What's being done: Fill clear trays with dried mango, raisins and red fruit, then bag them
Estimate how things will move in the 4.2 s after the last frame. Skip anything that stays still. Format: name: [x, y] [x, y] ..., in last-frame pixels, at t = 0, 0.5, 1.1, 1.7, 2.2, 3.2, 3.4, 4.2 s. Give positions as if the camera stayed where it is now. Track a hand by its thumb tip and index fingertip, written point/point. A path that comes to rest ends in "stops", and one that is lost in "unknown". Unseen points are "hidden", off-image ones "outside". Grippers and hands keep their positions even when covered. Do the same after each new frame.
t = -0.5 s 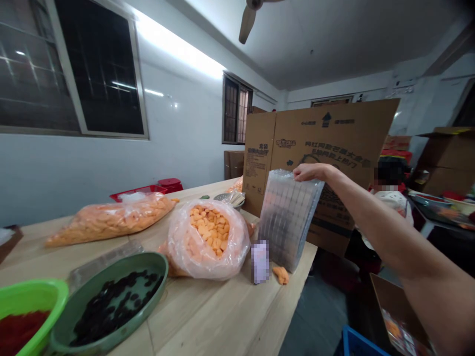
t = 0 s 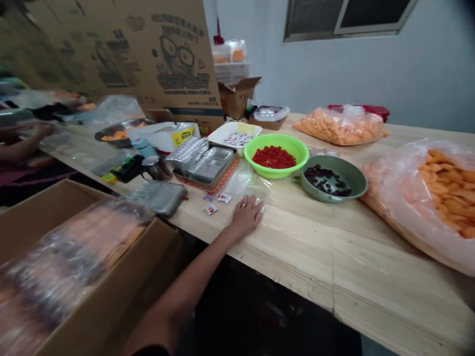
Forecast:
clear plastic tray: hidden [322, 242] [322, 256] [318, 258] [363, 276] [377, 265] stops
clear plastic tray: hidden [322, 242] [315, 258] [308, 257] [282, 228] [301, 246] [301, 245] [308, 234]
clear plastic tray: hidden [322, 242] [315, 258] [308, 257] [282, 228] [300, 246] [299, 245] [307, 233]
left hand: [261, 214]/[263, 204] [295, 239]/[296, 246] [306, 249]/[305, 257] [300, 252]/[300, 246] [275, 215]/[271, 214] [295, 229]/[295, 226] [294, 229]/[295, 226] [289, 231]/[286, 218]

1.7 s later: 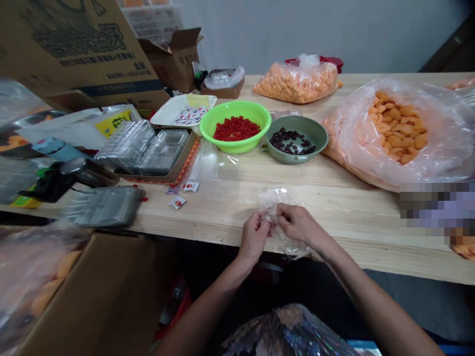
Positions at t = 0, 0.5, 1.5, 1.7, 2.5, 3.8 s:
clear plastic tray: [284, 221] [325, 222] [334, 210] stops
clear plastic tray: [281, 221] [251, 202] [271, 213] [271, 212] [271, 201] [289, 205]
clear plastic tray: [281, 221] [251, 202] [270, 213] [269, 213] [270, 201] [230, 194]
left hand: [273, 218]/[272, 213] [241, 191]/[238, 191] [262, 199]/[263, 196] [262, 199]/[263, 196] [252, 203]/[251, 191] [232, 218]/[230, 212]
right hand: [276, 218]/[279, 222] [326, 213]/[329, 217] [259, 216]/[263, 213] [260, 216]/[264, 214] [276, 195]/[279, 198] [291, 208]/[294, 209]

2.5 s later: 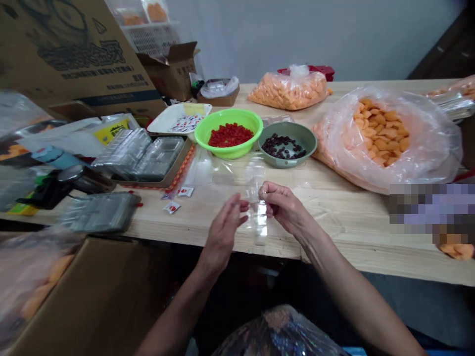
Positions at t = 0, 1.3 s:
clear plastic tray: [258, 206] [279, 209]
clear plastic tray: [256, 206] [221, 200]
left hand: [240, 209]/[241, 197] [222, 223]/[220, 217]
right hand: [262, 200]/[265, 203] [281, 212]/[284, 214]

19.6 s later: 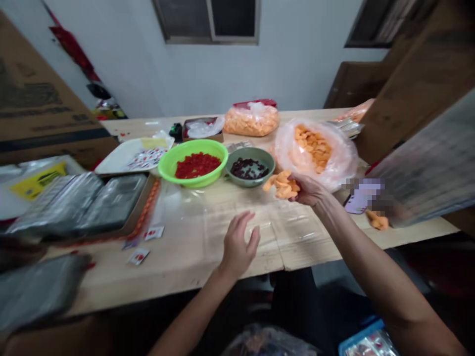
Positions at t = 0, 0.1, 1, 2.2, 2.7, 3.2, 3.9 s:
handful of dried mango slices: hidden [268, 201] [265, 223] [266, 231] [252, 236] [281, 219] [284, 228]
dried mango slice: hidden hidden [212, 247] [216, 242] [224, 247] [214, 247] [214, 247]
left hand: [256, 229]/[257, 215] [257, 219]/[252, 203] [213, 243]/[214, 236] [213, 245]/[216, 235] [219, 243]/[221, 244] [256, 292]/[255, 288] [264, 213]/[267, 215]

